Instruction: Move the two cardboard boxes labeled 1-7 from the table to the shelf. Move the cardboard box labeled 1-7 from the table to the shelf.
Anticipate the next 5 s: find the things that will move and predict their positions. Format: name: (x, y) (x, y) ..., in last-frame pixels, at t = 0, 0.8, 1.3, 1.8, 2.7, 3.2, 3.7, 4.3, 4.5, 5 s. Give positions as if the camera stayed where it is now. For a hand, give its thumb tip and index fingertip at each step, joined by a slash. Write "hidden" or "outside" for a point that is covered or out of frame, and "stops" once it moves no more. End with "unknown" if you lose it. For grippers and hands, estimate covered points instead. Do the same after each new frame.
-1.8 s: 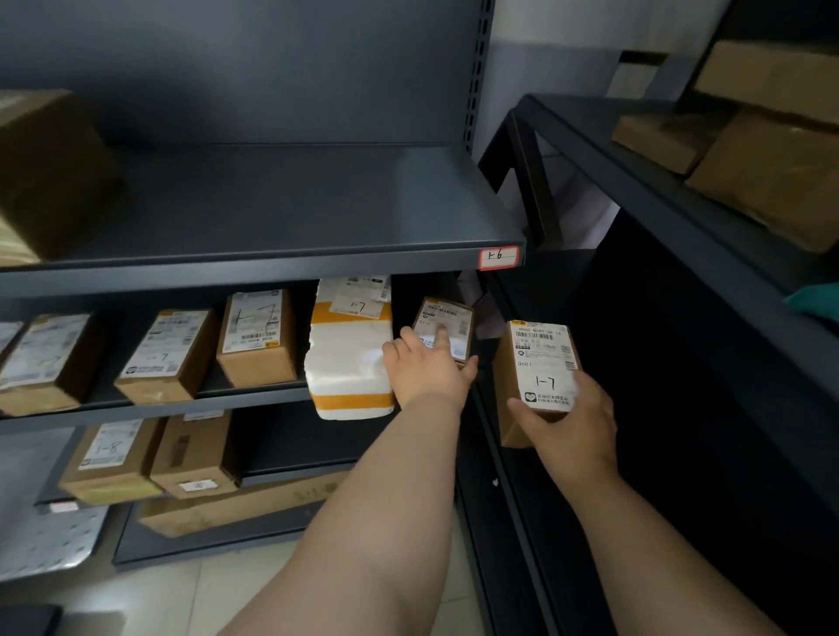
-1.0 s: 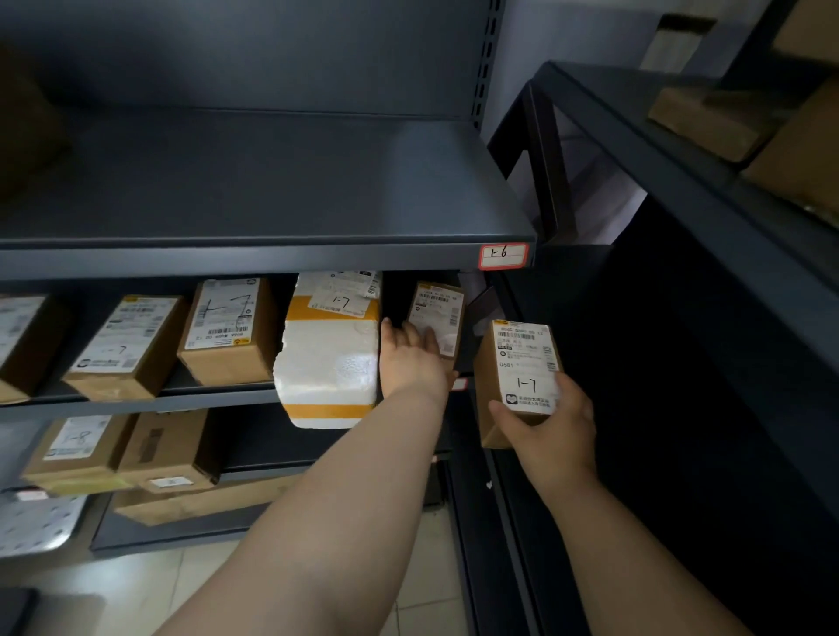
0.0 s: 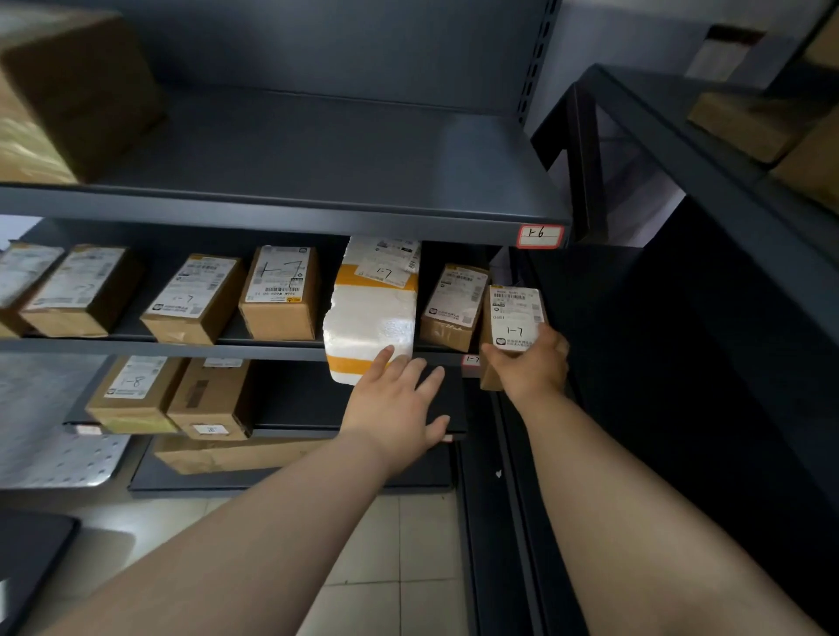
cardboard box labeled 1-7: (513, 330) (499, 306) stops
left hand: (453, 406)/(445, 350) (472, 394)/(464, 334) (453, 425)/(470, 351) outside unknown
right hand: (485, 345)/(538, 324) (468, 388)/(485, 324) (453, 439)/(484, 364) outside unknown

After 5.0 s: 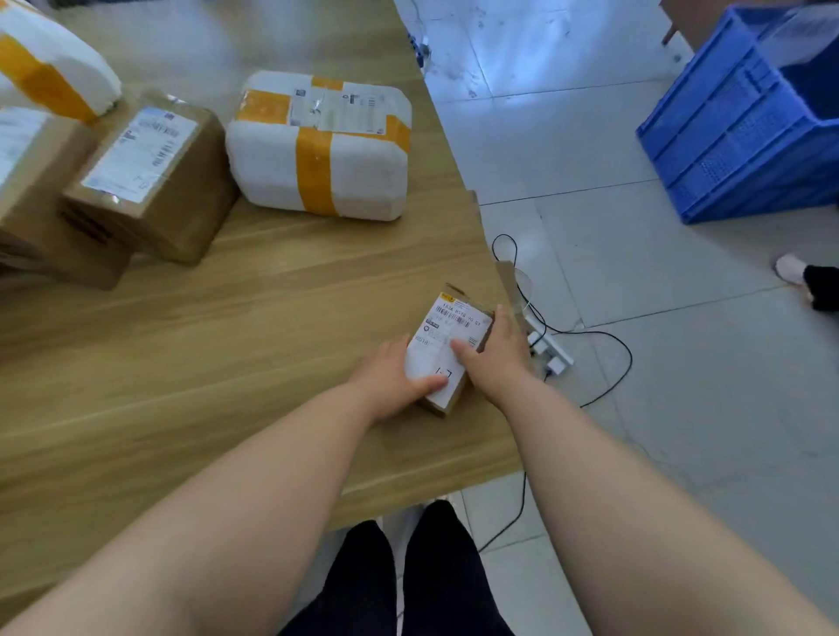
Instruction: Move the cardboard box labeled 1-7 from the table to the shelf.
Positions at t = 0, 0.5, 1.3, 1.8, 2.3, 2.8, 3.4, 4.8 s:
cardboard box labeled 1-7: (446, 349) (370, 280) hidden hidden hidden hidden hidden hidden
left hand: (452, 381)/(424, 346) (389, 298)/(349, 266) unknown
right hand: (456, 338)/(503, 303) (371, 293)/(397, 236) unknown

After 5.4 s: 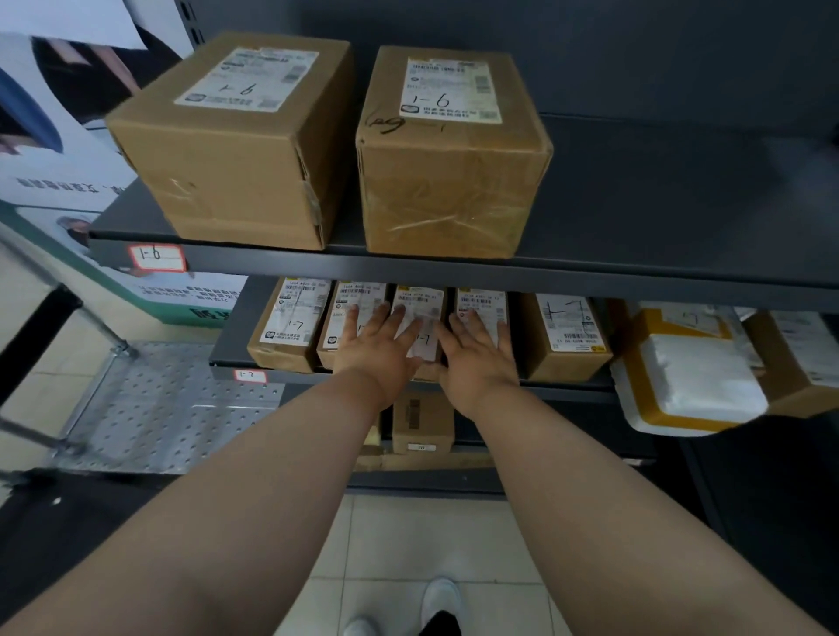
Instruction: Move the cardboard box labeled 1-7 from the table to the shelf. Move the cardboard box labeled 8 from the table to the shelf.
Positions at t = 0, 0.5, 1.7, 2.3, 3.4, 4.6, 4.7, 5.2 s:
cardboard box labeled 1-7: (418, 329) (408, 349) hidden hidden hidden hidden hidden hidden
left hand: (420, 350)/(419, 307) (535, 471)/(561, 419) unknown
right hand: (433, 355)/(437, 313) (565, 482)/(597, 429) unknown

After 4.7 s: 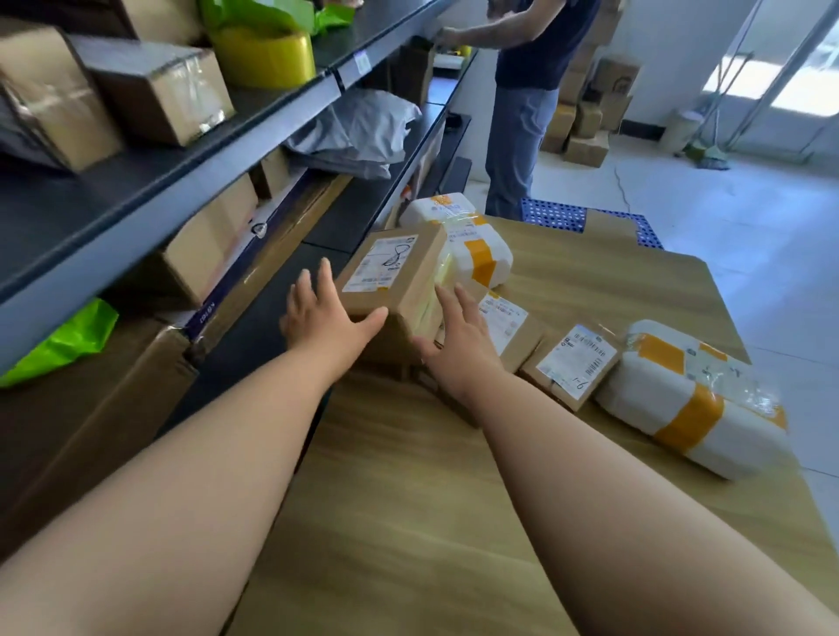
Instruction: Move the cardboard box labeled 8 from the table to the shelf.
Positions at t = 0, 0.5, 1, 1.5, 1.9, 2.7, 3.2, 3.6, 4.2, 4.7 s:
cardboard box labeled 8: (396, 286) (399, 296) (478, 337) (639, 519) (676, 606) (611, 576) (582, 591) (508, 584) hidden hidden
left hand: (381, 306)/(320, 254) (399, 324)/(353, 293) (462, 370)/(422, 341) (618, 536)/(615, 486) (645, 554)/(667, 542) (558, 548)/(520, 537) (574, 570)/(531, 537) (464, 575)/(469, 550) unknown
right hand: (413, 331)/(441, 277) (431, 307)/(448, 302) (565, 361)/(563, 352) (730, 610)/(723, 582) outside (717, 632)/(727, 618) (645, 582)/(635, 596) (574, 579)/(570, 565) unknown

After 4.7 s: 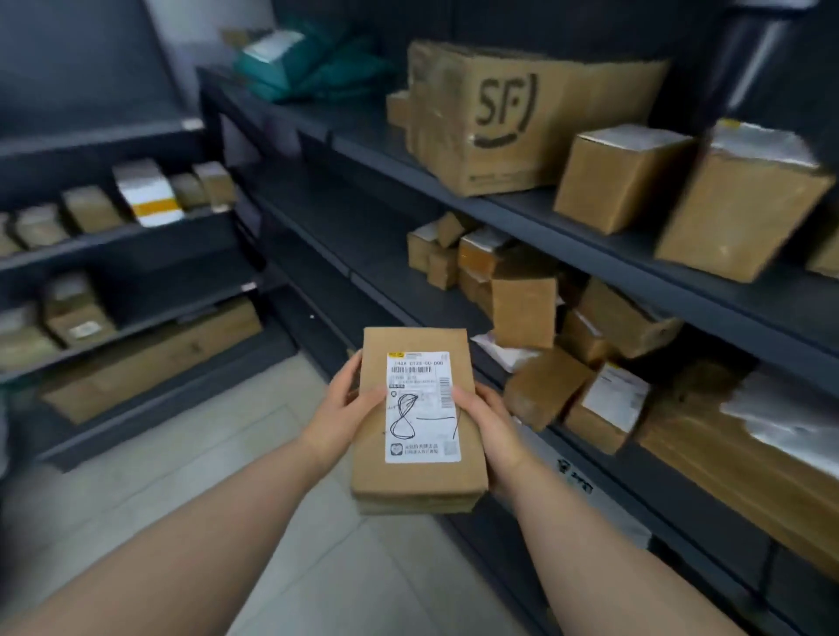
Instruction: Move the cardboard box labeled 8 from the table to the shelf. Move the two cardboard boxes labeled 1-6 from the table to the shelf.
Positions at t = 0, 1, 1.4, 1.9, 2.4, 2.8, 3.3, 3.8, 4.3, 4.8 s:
cardboard box labeled 8: (419, 417) (121, 299) (98, 298) (113, 268) (123, 276) (124, 283) (100, 262) (72, 236) hidden hidden
left hand: (387, 386)/(371, 349) (79, 295)/(77, 303) (74, 303)/(77, 311) (106, 278)/(98, 282) (116, 283)/(107, 284) (120, 289)/(114, 288) (114, 275)/(112, 268) (132, 237)/(142, 227) (261, 230)/(289, 218) (393, 415)/(442, 420)
right hand: (444, 391)/(457, 384) (149, 280)/(165, 290) (115, 282)/(145, 306) (146, 269)/(148, 278) (149, 283)/(155, 278) (147, 283)/(148, 281) (135, 277)/(132, 266) (148, 243)/(156, 230) (270, 245)/(297, 231) (389, 460)/(449, 461)

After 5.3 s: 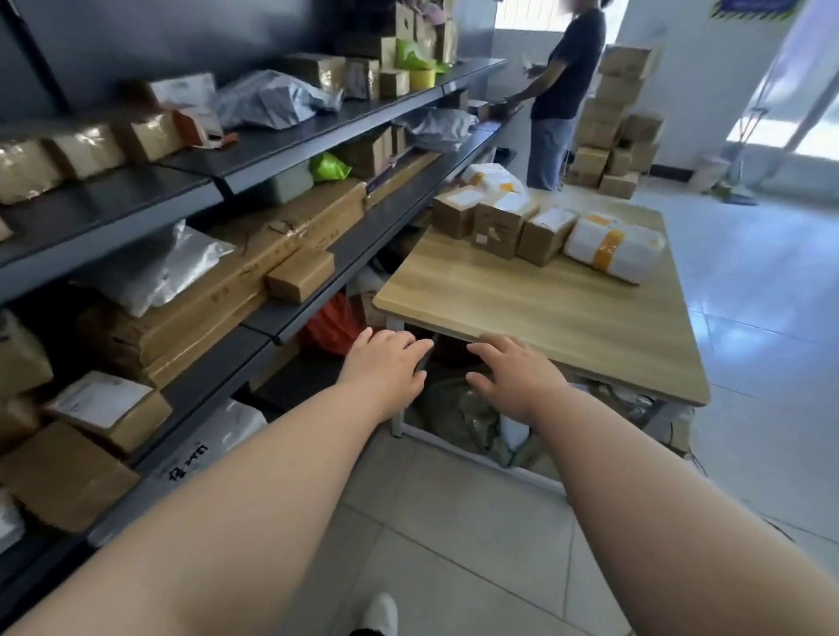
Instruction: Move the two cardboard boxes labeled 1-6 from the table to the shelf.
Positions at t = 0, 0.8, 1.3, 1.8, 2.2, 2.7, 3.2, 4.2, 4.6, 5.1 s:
wide cardboard box labeled 1-6: (459, 210) (459, 210) (459, 210) (459, 210) (465, 208) (466, 224) (455, 239) (477, 302) (493, 318) (501, 335)
narrow cardboard box labeled 1-6: (547, 233) (547, 233) (547, 233) (547, 233) (547, 233) (558, 228) (558, 232) (560, 279) (562, 288) (560, 307)
left hand: (426, 364)/(431, 330) (525, 261)/(531, 245) (530, 235)/(533, 222) (489, 206)/(492, 195) (478, 197)/(480, 184) (474, 212)/(476, 193) (466, 226)/(469, 207) (515, 289)/(495, 266) (506, 288)/(477, 285) (514, 302)/(486, 306)
right hand: (465, 370)/(466, 338) (564, 267)/(572, 254) (569, 232)/(572, 221) (518, 205)/(524, 198) (497, 196)/(503, 186) (529, 220)/(538, 214) (533, 226)/(538, 223) (549, 288)/(555, 276) (549, 286)/(583, 269) (544, 308)/(574, 288)

